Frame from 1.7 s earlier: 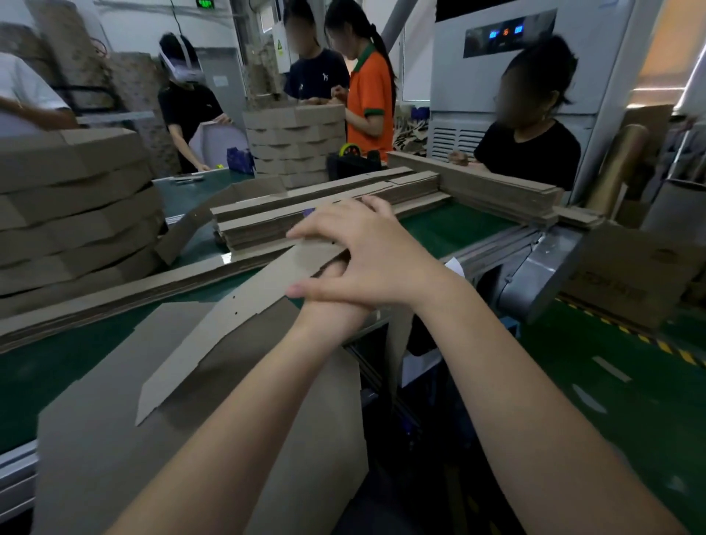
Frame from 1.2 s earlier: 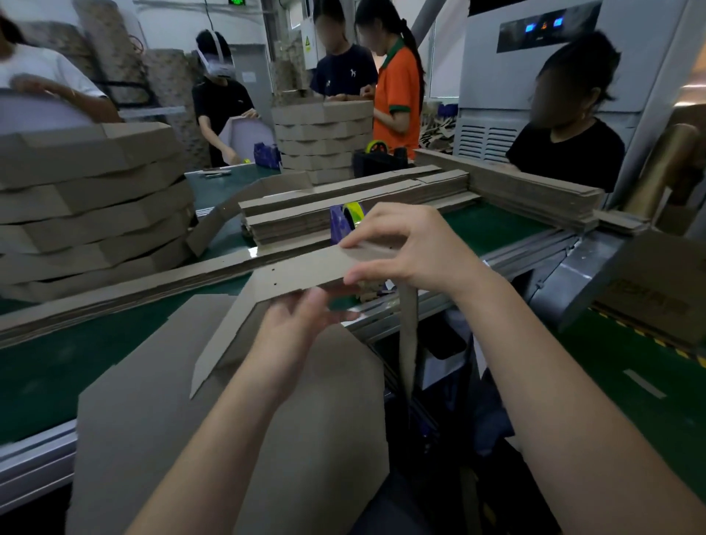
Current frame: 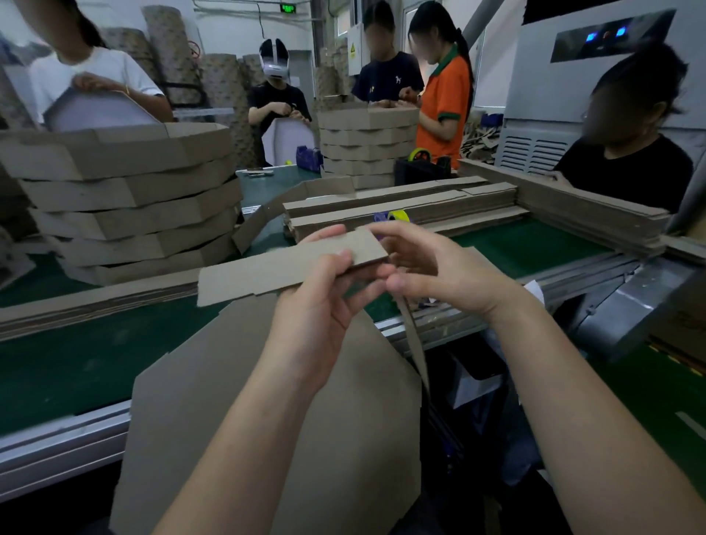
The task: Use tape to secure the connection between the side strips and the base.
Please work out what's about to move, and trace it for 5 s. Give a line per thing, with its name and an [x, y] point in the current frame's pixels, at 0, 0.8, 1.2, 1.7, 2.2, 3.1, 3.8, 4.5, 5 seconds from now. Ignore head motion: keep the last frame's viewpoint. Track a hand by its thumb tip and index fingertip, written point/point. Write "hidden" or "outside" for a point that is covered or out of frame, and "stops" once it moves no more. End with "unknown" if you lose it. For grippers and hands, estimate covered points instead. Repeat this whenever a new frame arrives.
long creased cardboard side strip: [347, 249] [300, 246] [279, 274] [266, 283] [264, 285] [311, 284] [318, 286] stops
polygonal cardboard base: [276, 425] [287, 402] [264, 392] [263, 393] [263, 393] [274, 394] [274, 391] [275, 394] [269, 398]
piece of clear tape: hidden hidden hidden hidden hidden hidden hidden [370, 264] [294, 304]
left hand: [344, 252]/[348, 225] [250, 296]/[237, 297] [216, 306]/[207, 310] [206, 311]/[193, 319] [207, 315]/[186, 324] [276, 300]/[303, 272] [284, 294]/[302, 273] [285, 301]/[295, 287] [273, 308]/[288, 296]
right hand: [375, 284]/[359, 235] [330, 259]/[318, 234] [326, 276]/[309, 256] [315, 290]/[297, 271] [309, 307]/[284, 275] [333, 282]/[315, 262] [414, 236]/[422, 241] [365, 262]/[361, 266] [293, 297]/[280, 323]

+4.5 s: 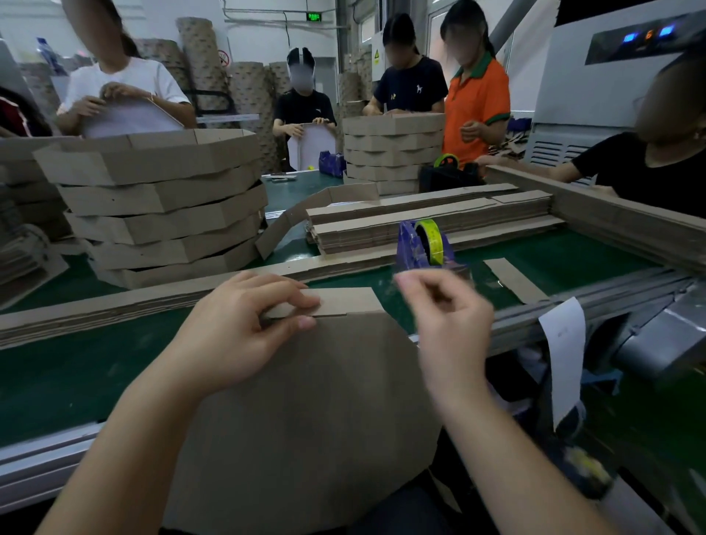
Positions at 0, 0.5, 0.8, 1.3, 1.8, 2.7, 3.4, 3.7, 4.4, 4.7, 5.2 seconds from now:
long creased cardboard side strip: [344, 301] [344, 303] [341, 303] [336, 306] [333, 305] [336, 321] [326, 317] [310, 325] [350, 327] stops
polygonal cardboard base: [298, 417] [292, 419] [286, 420] [287, 426] [281, 429] [293, 431] [300, 431] [292, 436] [299, 436] [297, 439] [299, 433]
piece of clear tape: [402, 280] [320, 321] [313, 322] [307, 325] [306, 322] hidden hidden hidden hidden hidden hidden
left hand: [311, 317]/[321, 302] [298, 323]/[313, 310] [296, 327]/[320, 317] [323, 315]/[304, 323] [315, 328]/[304, 324] [342, 358]/[347, 286] [262, 376]/[264, 317] [241, 375]/[254, 320] [315, 346]/[334, 324] [317, 344]/[338, 319] [318, 341]/[338, 319]
right hand: [397, 277]/[392, 282] [319, 313]/[306, 340] [315, 318]/[302, 352] [302, 339]/[289, 351] [297, 367]/[285, 400] [362, 315]/[366, 359] [376, 311]/[359, 292] [352, 325]/[337, 305] [359, 293]/[347, 280] [461, 248]/[458, 258] [448, 249]/[454, 252]

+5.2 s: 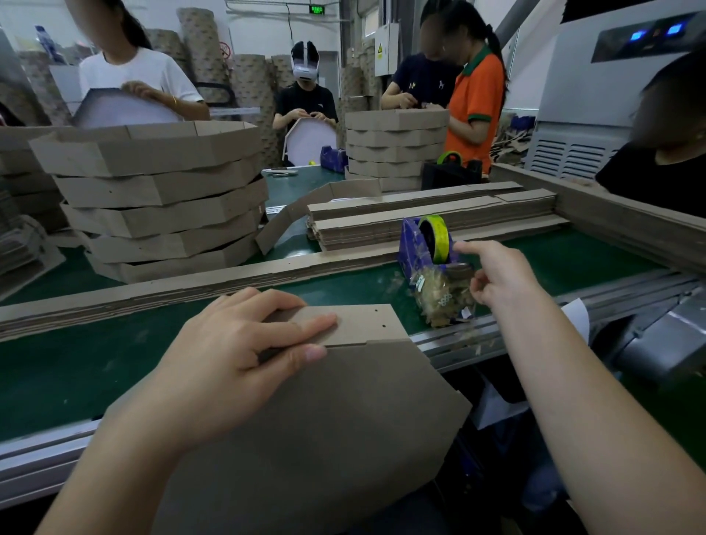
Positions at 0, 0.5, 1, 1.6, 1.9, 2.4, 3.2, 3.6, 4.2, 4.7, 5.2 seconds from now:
long creased cardboard side strip: [359, 324] [357, 322] [351, 319] [351, 322] [347, 319] [347, 319] [341, 321] [334, 319] [324, 329] [335, 330] [358, 335]
polygonal cardboard base: [300, 436] [299, 435] [296, 437] [288, 442] [286, 441] [284, 443] [293, 442] [299, 440] [303, 448] [293, 453] [304, 446]
piece of clear tape: hidden [473, 290] [330, 341] [326, 341] [323, 338] [322, 338] [313, 334] hidden hidden hidden hidden
left hand: [321, 341]/[341, 318] [321, 342]/[339, 317] [315, 339]/[324, 328] [305, 344]/[337, 335] [328, 323]/[321, 331] [335, 333]/[320, 333] [329, 375]/[322, 318] [337, 366]/[339, 297] [250, 389]/[258, 324] [320, 366]/[342, 338] [322, 358]/[341, 335]
right hand: [453, 248]/[458, 251] [478, 288]/[478, 303] [324, 347]/[318, 361] [325, 350]/[314, 368] [317, 356]/[309, 363] [314, 354]/[305, 366] [373, 302]/[352, 313] [377, 325]/[368, 363] [373, 321]/[364, 303] [343, 336]/[341, 319] [383, 297]/[371, 285]

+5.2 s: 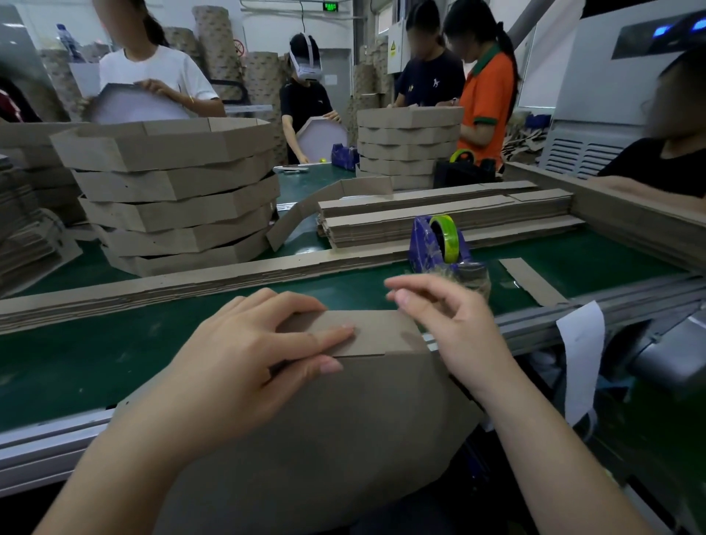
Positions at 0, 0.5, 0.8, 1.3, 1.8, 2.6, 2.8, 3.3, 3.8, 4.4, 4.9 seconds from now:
polygonal cardboard base: [314, 441] [313, 437] [314, 431] [314, 423] [312, 423] [312, 424] [312, 425] [315, 424] [310, 428] [311, 433] [312, 435]
piece of clear tape: hidden hidden hidden hidden hidden hidden hidden hidden [480, 305] [360, 347] [357, 339]
right hand: [395, 295]/[383, 283] [467, 244]/[467, 262] [460, 255]/[469, 261] [442, 245]/[458, 248] [446, 226]/[454, 233] [457, 256]/[468, 266] [457, 252]/[468, 265] [483, 265]/[484, 265] [490, 298]/[488, 308] [357, 352]/[343, 375] [354, 350]/[345, 387]

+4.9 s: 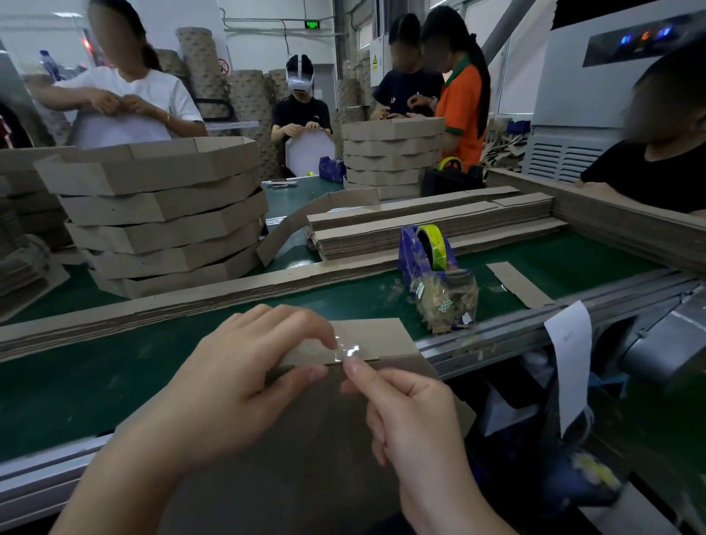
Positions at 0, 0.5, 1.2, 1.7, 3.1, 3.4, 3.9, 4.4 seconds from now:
long creased cardboard side strip: [367, 339] [369, 337] [357, 343] [355, 340] [334, 344] [351, 337] [360, 332] [359, 331]
polygonal cardboard base: [303, 450] [301, 452] [294, 466] [299, 465] [292, 451] [296, 443] [303, 433] [301, 432]
left hand: [327, 370]/[337, 346] [358, 351]/[338, 362] [336, 389]/[336, 349] [377, 389]/[361, 324] [315, 363]/[335, 340] [320, 354]/[345, 337] [329, 347]/[349, 333] [325, 344]/[345, 333]
right hand: [343, 362]/[336, 400] [337, 389]/[332, 405] [394, 322]/[389, 304] [385, 303]/[365, 344] [344, 321]/[330, 323] [374, 291]/[360, 290] [461, 250]/[455, 269] [448, 258]/[455, 262]

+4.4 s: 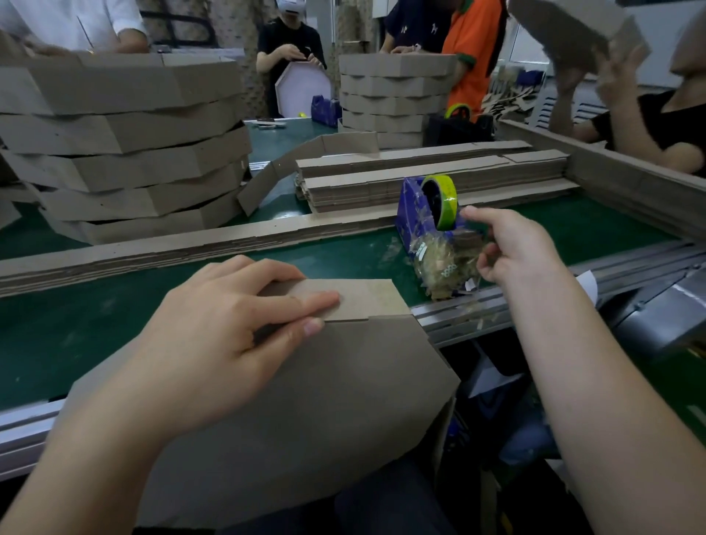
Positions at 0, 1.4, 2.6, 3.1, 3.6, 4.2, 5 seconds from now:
long creased cardboard side strip: [355, 299] [349, 300] [344, 295] [322, 297] [338, 297] [344, 302] [363, 306]
polygonal cardboard base: [281, 417] [278, 420] [277, 420] [264, 424] [275, 420] [293, 426] [288, 425]
piece of clear tape: hidden [327, 316] [323, 318] [273, 316] hidden hidden hidden
left hand: [314, 315]/[338, 300] [308, 325]/[319, 313] [328, 323]/[312, 315] [330, 354]/[286, 307] [277, 327]/[295, 278] [331, 328]/[354, 306] [324, 330]/[347, 306]
right hand: [458, 216]/[465, 222] [326, 321]/[313, 349] [323, 330]/[315, 364] [372, 287]/[355, 299] [395, 283]/[388, 308] [351, 283]/[351, 298] [478, 211]/[474, 219]

